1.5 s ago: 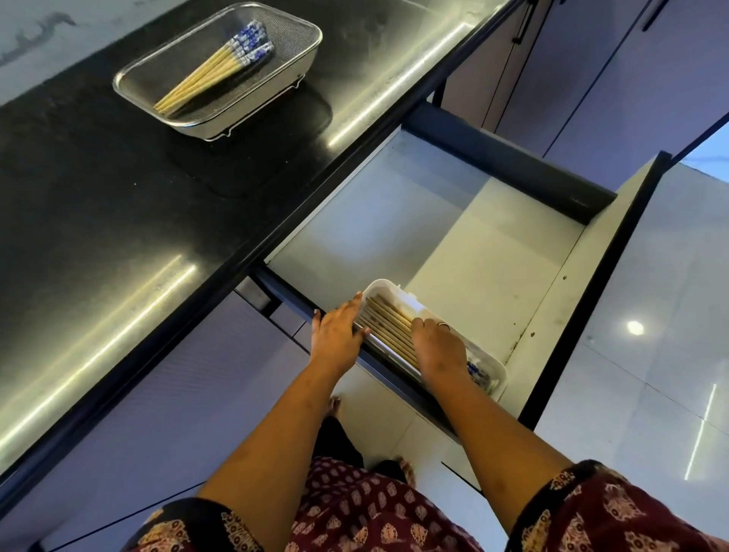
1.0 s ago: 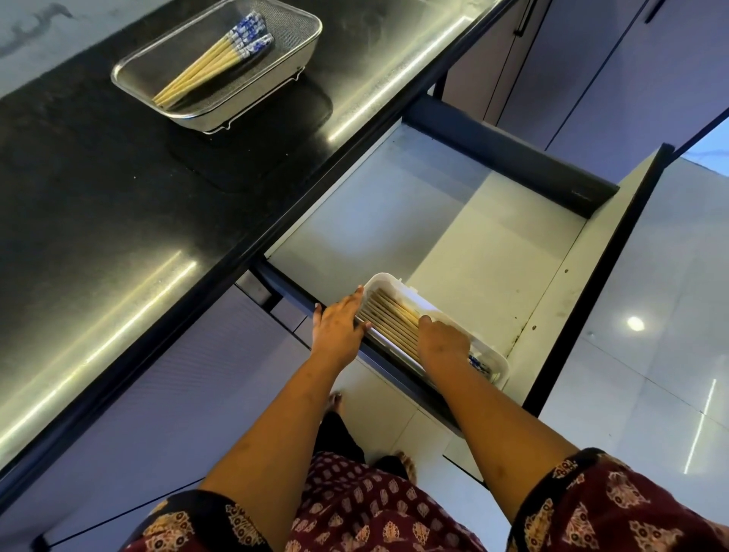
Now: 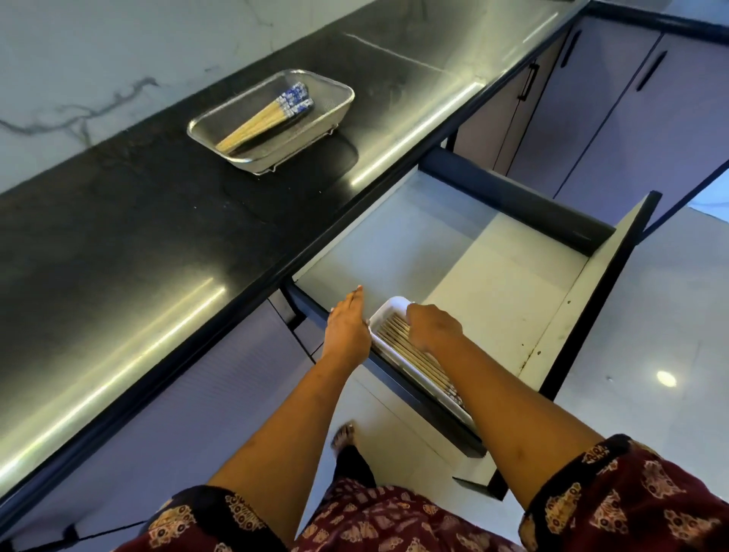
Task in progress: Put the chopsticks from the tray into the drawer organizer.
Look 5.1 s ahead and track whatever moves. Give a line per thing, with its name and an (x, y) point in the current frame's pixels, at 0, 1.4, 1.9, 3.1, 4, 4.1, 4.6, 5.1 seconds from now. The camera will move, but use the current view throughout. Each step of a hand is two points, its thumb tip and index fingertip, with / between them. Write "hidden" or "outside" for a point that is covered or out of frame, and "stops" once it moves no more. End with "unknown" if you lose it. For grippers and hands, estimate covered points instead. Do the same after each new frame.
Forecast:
bunch of wooden chopsticks with blue patterned ends: (264, 120) (265, 116) (272, 117) (274, 94) (340, 219) (343, 225) (364, 254) (371, 268)
left hand: (365, 320)/(356, 283) (227, 124)/(242, 106) (235, 130)/(249, 115) (239, 101)/(252, 107) (306, 202)/(322, 191) (313, 205)/(326, 199) (344, 230)/(355, 226) (363, 245)/(369, 243)
right hand: (421, 326)/(413, 319) (254, 123)/(256, 128) (252, 129)/(259, 130) (253, 95)/(250, 93) (364, 206)/(359, 205) (385, 214)/(379, 212) (440, 250)/(430, 250) (457, 268)/(436, 275)

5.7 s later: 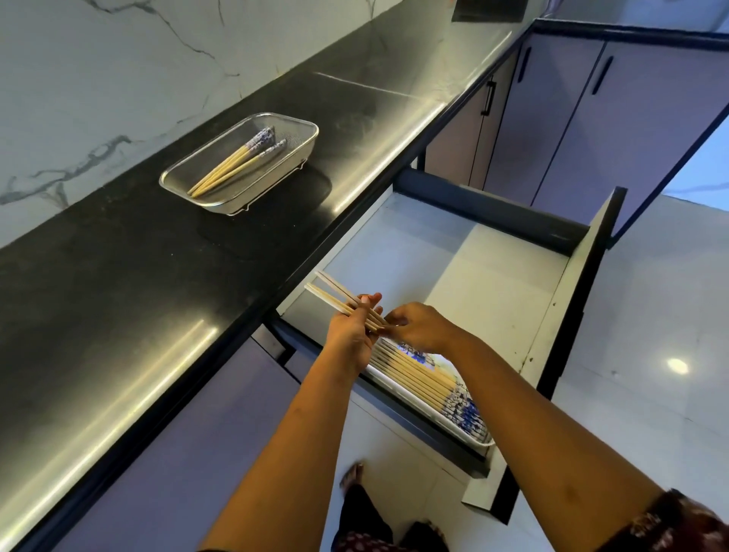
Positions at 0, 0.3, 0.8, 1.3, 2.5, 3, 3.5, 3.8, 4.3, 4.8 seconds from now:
bunch of wooden chopsticks with blue patterned ends: (372, 321) (382, 333) (407, 356) (422, 375) (419, 374) hidden hidden hidden hidden hidden
left hand: (366, 300)/(376, 299) (374, 306)/(389, 308) (372, 340)/(363, 332) (357, 357)/(357, 342) (366, 361)/(357, 347) (309, 285)/(309, 283) (171, 191)/(173, 190) (163, 166)/(164, 163) (189, 163)/(194, 158) (199, 169)/(203, 161)
right hand: (372, 326)/(382, 334) (377, 334)/(379, 335) (414, 362)/(414, 372) (427, 393)/(423, 389) (419, 386)/(418, 385) (331, 297)/(328, 303) (210, 188)/(202, 188) (216, 166)/(213, 166) (226, 166)/(239, 169) (216, 164)/(230, 168)

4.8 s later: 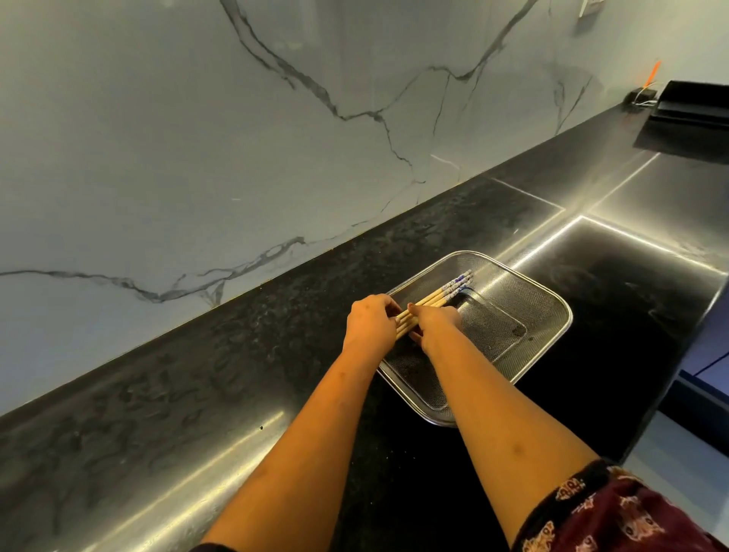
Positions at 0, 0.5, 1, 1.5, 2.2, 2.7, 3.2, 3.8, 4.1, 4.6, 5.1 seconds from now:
bunch of wooden chopsticks with blue patterned ends: (425, 305) (429, 303) (448, 303) (547, 457) outside outside outside outside outside outside outside
left hand: (392, 316)/(396, 304) (394, 310)/(397, 297) (397, 302)/(376, 296) (518, 458)/(567, 452) outside outside unknown
right hand: (406, 306)/(418, 311) (410, 310)/(418, 308) (435, 302)/(436, 300) (549, 457)/(547, 453) outside outside outside outside outside unknown

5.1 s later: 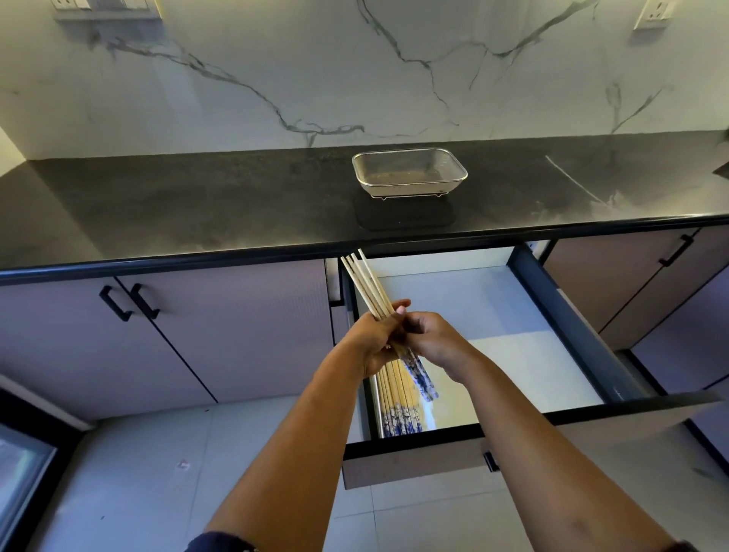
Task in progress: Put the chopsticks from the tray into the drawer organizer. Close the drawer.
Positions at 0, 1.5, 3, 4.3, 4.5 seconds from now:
bunch of wooden chopsticks with blue patterned ends: (391, 326) (397, 384) hidden hidden hidden
kitchen drawer with black handle: (490, 353) (490, 353) (479, 354) (449, 308) (443, 299)
left hand: (403, 311)/(414, 305) (372, 369)/(374, 358) (417, 447)/(426, 407) (358, 338)/(385, 336) (360, 321)/(390, 318)
right hand: (390, 321)/(382, 325) (391, 389)/(397, 389) (485, 401)/(529, 388) (452, 364)/(454, 328) (442, 340)/(446, 308)

